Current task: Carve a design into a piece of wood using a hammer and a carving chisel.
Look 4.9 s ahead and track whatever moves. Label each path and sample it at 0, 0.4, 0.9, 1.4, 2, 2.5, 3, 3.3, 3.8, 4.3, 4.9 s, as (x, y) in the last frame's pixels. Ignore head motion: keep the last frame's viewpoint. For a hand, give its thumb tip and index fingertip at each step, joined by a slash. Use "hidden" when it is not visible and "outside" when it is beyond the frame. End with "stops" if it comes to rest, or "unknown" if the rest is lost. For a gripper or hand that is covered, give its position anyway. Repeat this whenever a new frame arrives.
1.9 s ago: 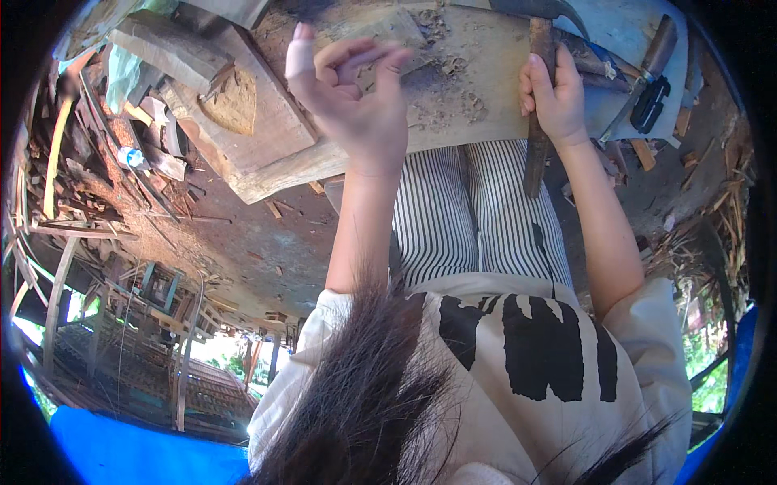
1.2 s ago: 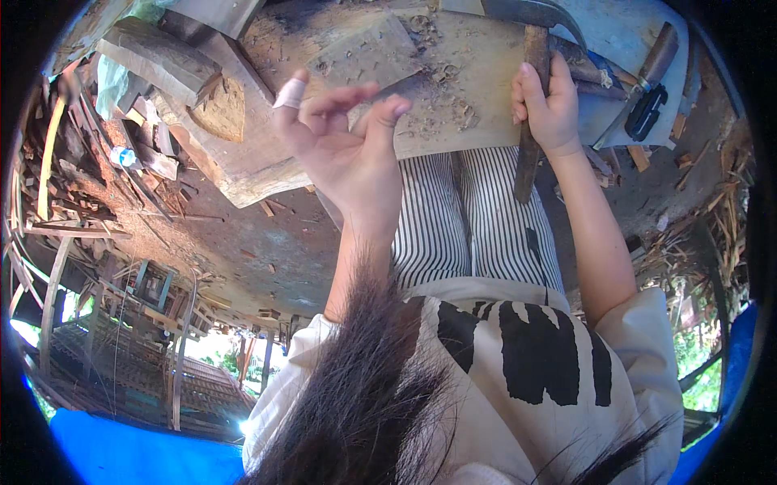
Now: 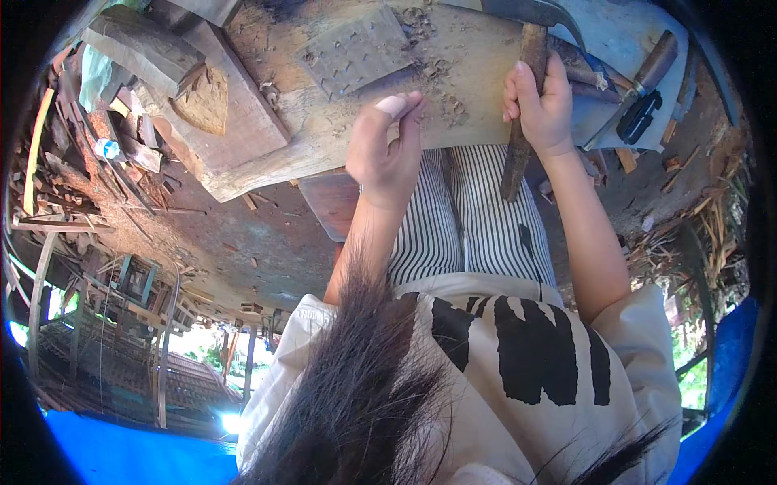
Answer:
claw hammer with wooden handle: (533, 51) (531, 50) (530, 52) (529, 52) (527, 53) (528, 53) (483, 105) (462, 95) (480, 104) (488, 107) (480, 92)
small metal nail: hidden (405, 52) (384, 48) (393, 50) (385, 53) (391, 48) (398, 45) stops
left hand: (417, 106)/(400, 97) (377, 67)/(363, 59) (368, 62)/(340, 62) (377, 59)/(365, 49) (375, 57)/(351, 46) (379, 54)/(352, 39) (388, 57)/(377, 50) (389, 54)/(367, 38) (398, 56)/(352, 26) (394, 49)/(369, 28) (393, 50)/(360, 26)
right hand: (516, 64)/(517, 61) (513, 66)/(514, 53) (513, 67)/(515, 57) (508, 69)/(514, 64) (508, 71)/(510, 59) (508, 69)/(511, 60) (471, 135)/(484, 98) (458, 133)/(464, 98) (467, 140)/(464, 100) (461, 126)/(458, 93) (467, 132)/(476, 92)

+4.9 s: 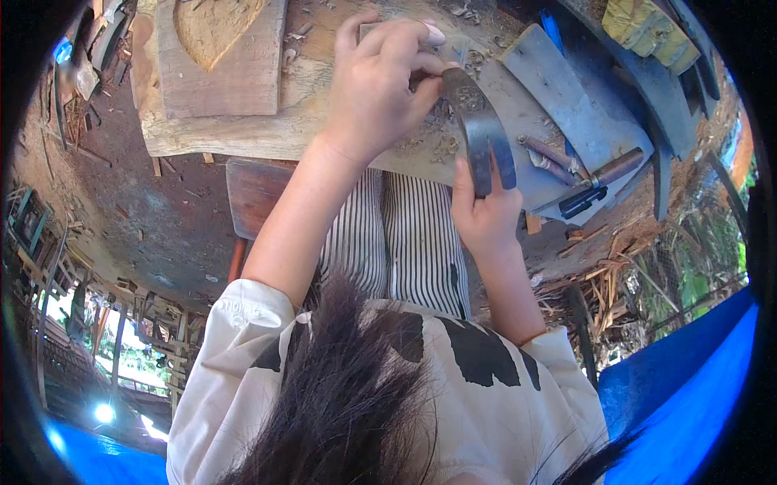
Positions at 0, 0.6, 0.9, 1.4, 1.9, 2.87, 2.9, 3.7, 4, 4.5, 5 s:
claw hammer with wooden handle: (482, 143) (503, 152) (505, 153) (499, 142) (513, 133) (520, 150) (522, 156) (518, 143) (509, 146) (507, 138) (496, 141)
left hand: (437, 75)/(433, 39) (447, 79)/(449, 29) (443, 76)/(445, 33) (447, 77)/(438, 47) (447, 76)/(436, 49) (445, 74)/(397, 30) (445, 73)/(397, 30) (433, 113)/(417, 53) (193, 30)/(184, 27) outside/(183, 0) (414, 95)/(404, 63)
right hand: (454, 173)/(477, 142) (469, 176)/(502, 138) (471, 169)/(498, 147) (466, 166)/(494, 136) (480, 154)/(508, 126) (476, 163)/(493, 139) (477, 165)/(495, 140) (501, 167)/(518, 142) (491, 162)/(516, 136) (487, 159)/(505, 147) (478, 158)/(494, 148)

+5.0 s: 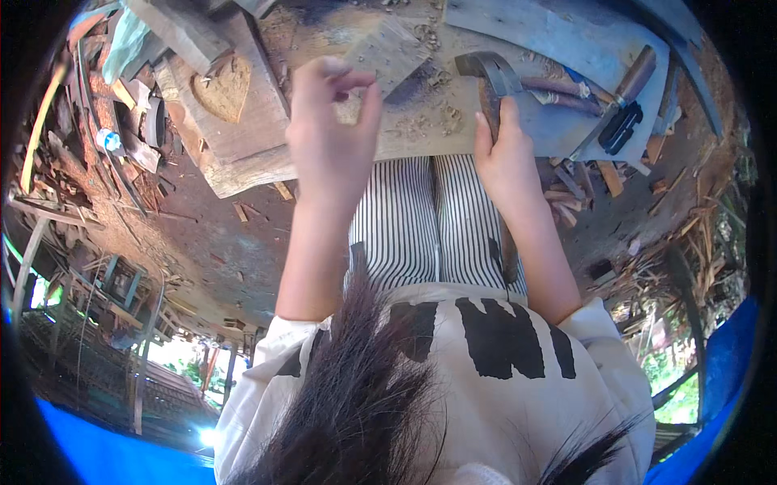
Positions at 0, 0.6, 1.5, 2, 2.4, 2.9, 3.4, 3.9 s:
claw hammer with wooden handle: (492, 97) (490, 99) (495, 111) (480, 104) (507, 96) (515, 95) (519, 97) (504, 83)
small metal nail: hidden (409, 71) (423, 59) (419, 62) (424, 58) hidden hidden hidden
left hand: (371, 87)/(345, 69) (403, 75)/(384, 46) (417, 67)/(391, 53) (408, 65)/(387, 52) (420, 62)/(396, 47) (416, 80)/(384, 54) (409, 81)/(351, 38) (407, 84)/(357, 45)
right hand: (479, 118)/(496, 105) (477, 120)/(496, 109) (475, 146)/(495, 106) (464, 141)/(477, 105) (471, 132)/(486, 95) (489, 141)/(507, 95) (488, 130)/(501, 88) (479, 129)/(485, 104)

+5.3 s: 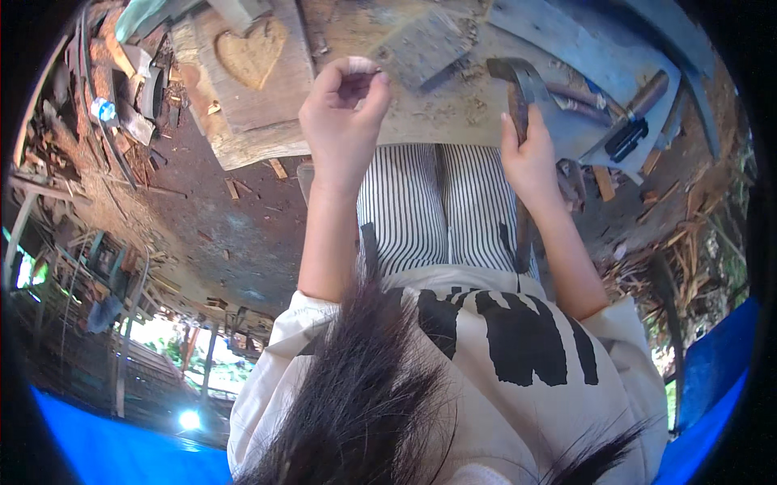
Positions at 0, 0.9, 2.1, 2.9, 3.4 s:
claw hammer with wooden handle: (518, 102) (508, 110) (495, 126) (507, 113) (545, 116)
small metal nail: (382, 72) (440, 65) (441, 68) (444, 68) (455, 62)
left hand: (379, 75)/(373, 68) (437, 76)/(427, 70) (426, 73)/(423, 64) (441, 74)/(436, 65) (445, 71)/(437, 65)
right hand: (505, 116)/(518, 106) (497, 122)/(509, 115) (477, 151)/(492, 128) (489, 147)/(505, 123) (500, 141)/(518, 118)

